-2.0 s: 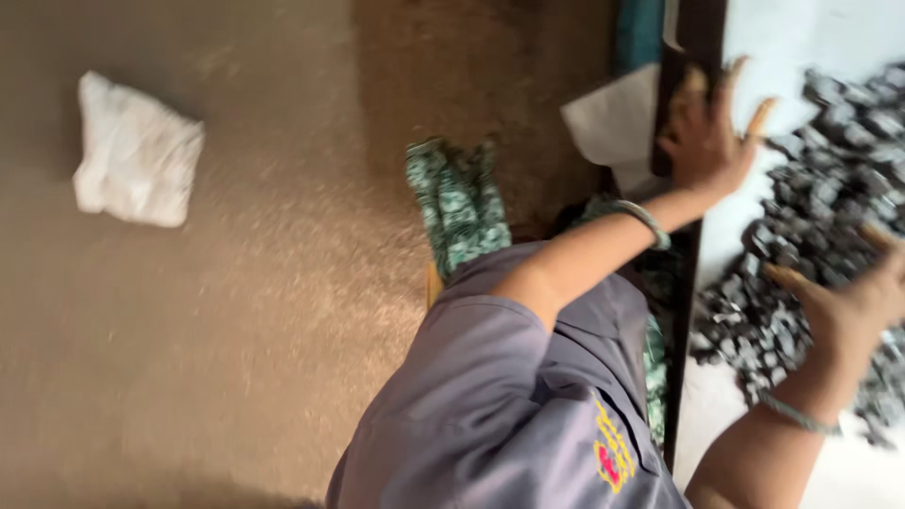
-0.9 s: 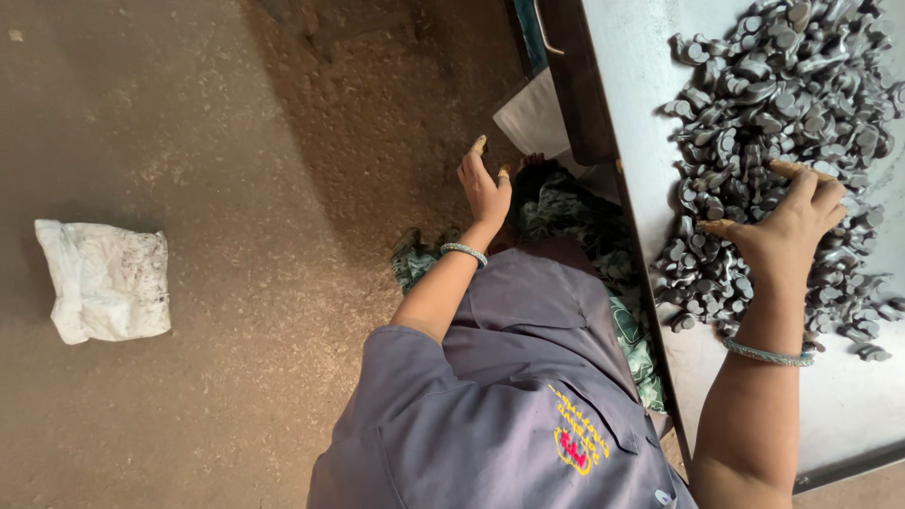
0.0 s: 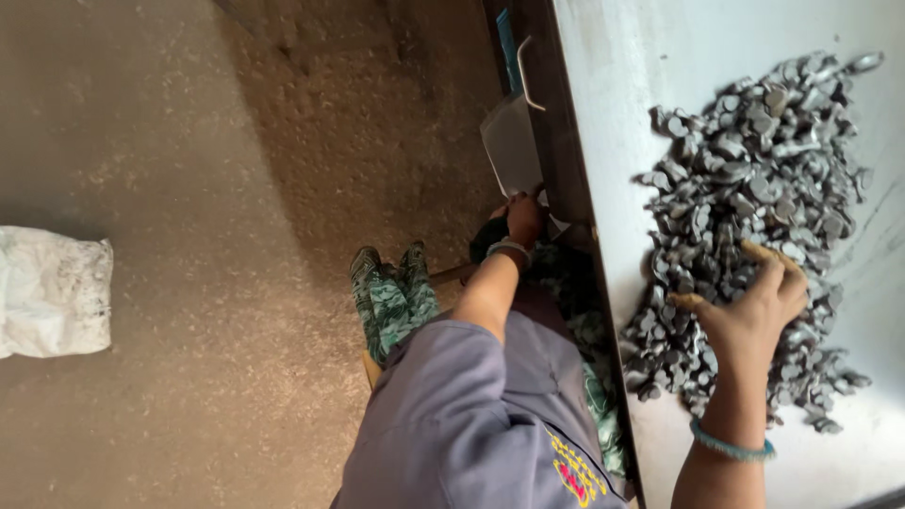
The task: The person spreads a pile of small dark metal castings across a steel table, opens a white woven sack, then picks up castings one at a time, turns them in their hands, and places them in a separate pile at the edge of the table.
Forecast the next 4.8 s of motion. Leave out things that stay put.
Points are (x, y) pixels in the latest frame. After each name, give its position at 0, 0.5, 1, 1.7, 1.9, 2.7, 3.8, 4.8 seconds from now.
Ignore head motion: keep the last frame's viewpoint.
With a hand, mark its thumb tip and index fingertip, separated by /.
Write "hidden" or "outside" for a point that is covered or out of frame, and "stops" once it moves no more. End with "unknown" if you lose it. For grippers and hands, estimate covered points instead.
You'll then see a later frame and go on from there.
white woven sack: (512, 144) (505, 158) (500, 162) (512, 138) (487, 85) (463, 65) (442, 1) (519, 78)
left hand: (555, 199)/(550, 166) (559, 228)/(554, 212) (580, 236)/(573, 225) (546, 158)/(543, 148) (506, 139)/(506, 129) (469, 102)/(464, 96) outside (458, 37)/(476, 39)
right hand: (671, 299)/(749, 253) (684, 319)/(757, 273) (685, 324)/(760, 275) (670, 308)/(746, 261) (665, 297)/(738, 251) (649, 269)/(719, 226) (642, 259)/(712, 213) (641, 260)/(712, 214)

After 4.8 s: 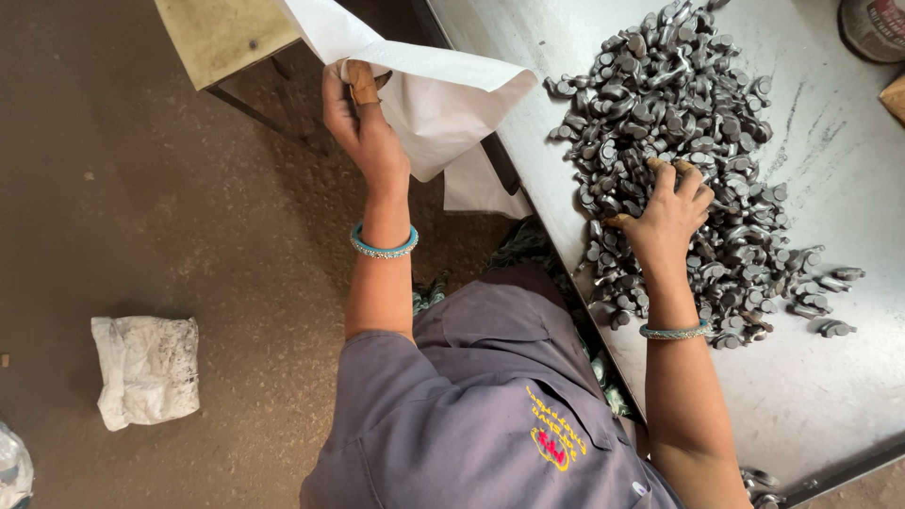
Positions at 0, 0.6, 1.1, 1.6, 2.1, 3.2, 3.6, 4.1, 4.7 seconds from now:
white woven sack: (417, 88) (422, 97) (401, 81) (556, 4) (662, 149) (655, 163) (731, 223) (788, 265) (786, 271)
left hand: (356, 69)/(374, 69) (362, 69)/(379, 72) (340, 73)/(355, 75) (661, 19)/outside (704, 304)/(738, 287) (634, 176)/(638, 159) (635, 137)/(638, 85) (743, 104)/(704, 45) (795, 243)/(860, 171)
right hand: (610, 224)/(654, 165) (611, 220)/(654, 163) (605, 217)/(652, 161) (629, 223)/(679, 184) (759, 373)/(758, 350) (720, 246)/(723, 232) (846, 368)/(869, 365) (858, 433)/(877, 442) (831, 421)/(855, 430)

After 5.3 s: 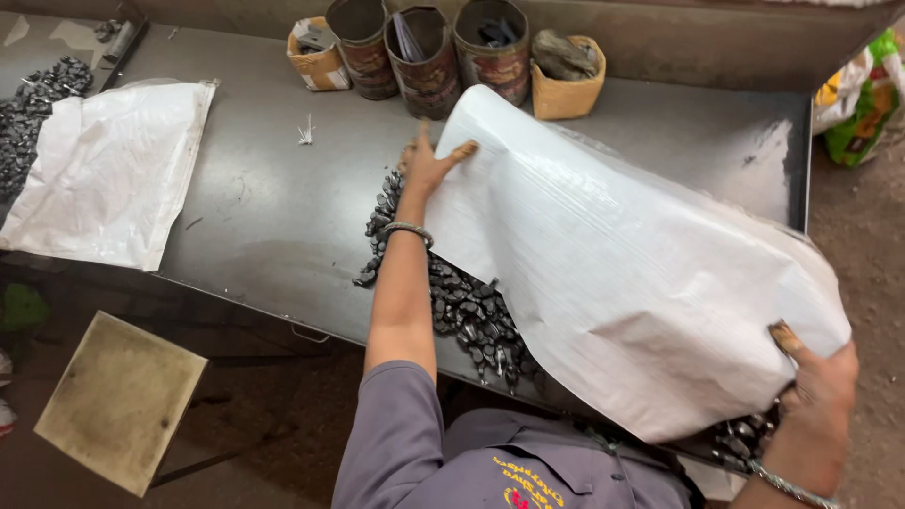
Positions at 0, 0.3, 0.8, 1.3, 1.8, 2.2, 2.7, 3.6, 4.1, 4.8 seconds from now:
white woven sack: (622, 269) (591, 226) (442, 274) (437, 270) (431, 261) (434, 259) (431, 265) (437, 267) (418, 264) (454, 265)
left hand: (474, 147)/(429, 121) (395, 129)/(385, 110) (355, 214)/(305, 186) (604, 330)/(562, 258) (573, 312)/(557, 261) (555, 298)/(558, 267) (547, 289)/(559, 264) (556, 299)/(556, 293) (511, 274)/(515, 258) (548, 309)/(559, 302)
right hand: (776, 329)/(814, 303) (784, 308)/(859, 287) (583, 289)/(605, 256) (650, 260)/(611, 257) (599, 267)/(594, 249) (588, 273)/(591, 249) (585, 270)/(585, 246) (578, 281)/(579, 262) (638, 266)/(640, 247) (580, 244)/(590, 217)

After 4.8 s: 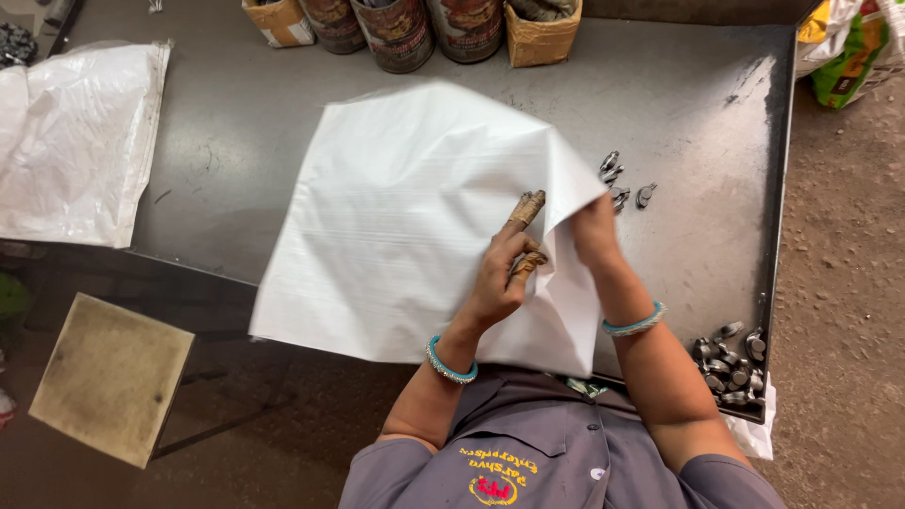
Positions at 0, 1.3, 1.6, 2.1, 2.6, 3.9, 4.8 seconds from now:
white woven sack: (431, 226) (556, 202) (688, 197) (787, 166) (640, 167) (673, 194) (733, 146)
left hand: (527, 263)/(537, 256) (698, 402)/(692, 316) (733, 420)/(752, 355) (669, 331)/(640, 299) (480, 196)/(469, 161) (574, 191)/(575, 212) (541, 184)/(541, 164)
right hand: (559, 198)/(568, 169) (763, 175)/(825, 126) (840, 193)/outside (878, 249)/outside (788, 286)/(769, 242) (633, 267)/(669, 193) (719, 250)/(773, 242)

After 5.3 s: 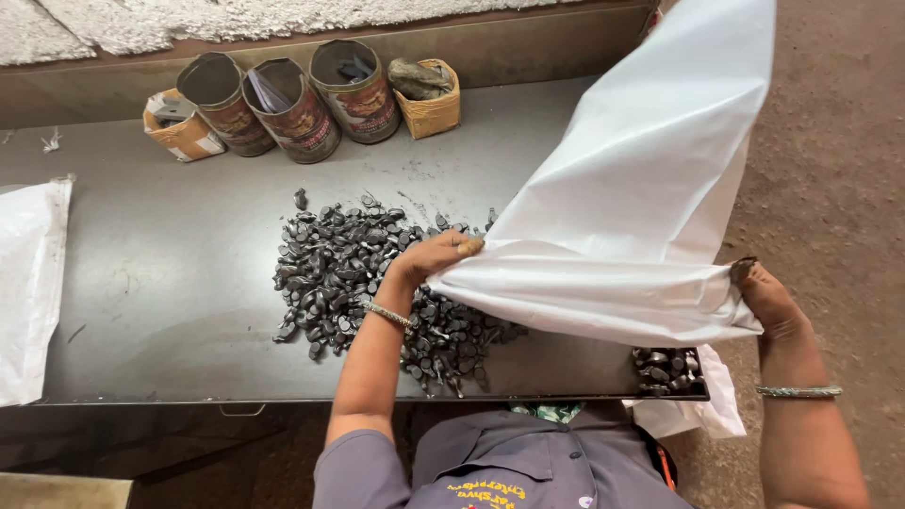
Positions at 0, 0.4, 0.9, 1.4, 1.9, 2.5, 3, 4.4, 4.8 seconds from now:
white woven sack: (629, 205) (673, 120) (514, 165) (540, 203) (572, 254) (580, 238) (557, 199) (552, 194) (566, 200)
left hand: (481, 242)/(474, 262) (407, 201)/(435, 173) (485, 218)/(441, 192) (520, 259)/(428, 231) (479, 277)/(471, 295) (498, 264)/(508, 261) (495, 285)/(467, 258) (505, 226)/(435, 206) (512, 240)/(468, 208)
right hand: (732, 262)/(713, 262) (756, 207)/(720, 177) (610, 275)/(603, 268) (550, 211)/(582, 173) (677, 264)/(670, 273) (568, 324)/(576, 252) (581, 236)/(565, 208) (645, 242)/(619, 216) (657, 257)/(660, 222)

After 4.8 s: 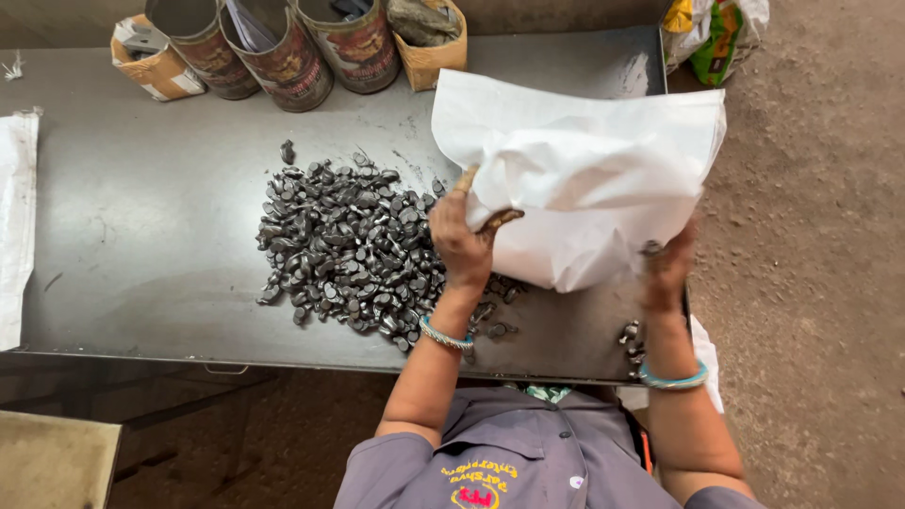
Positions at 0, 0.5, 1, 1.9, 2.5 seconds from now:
white woven sack: (580, 170) (559, 191) (595, 180) (619, 37) (606, 115)
small bunch of dark metal castings: hidden hidden hidden (534, 195) (508, 261)
left hand: (517, 211)/(472, 172) (451, 205)/(454, 227) (465, 187)/(459, 196) (483, 35)/(492, 38) (504, 108)/(501, 108)
right hand: (671, 239)/(678, 199) (666, 215)/(652, 240) (733, 197)/(721, 198) (525, 181)/(537, 162) (495, 273)/(504, 255)

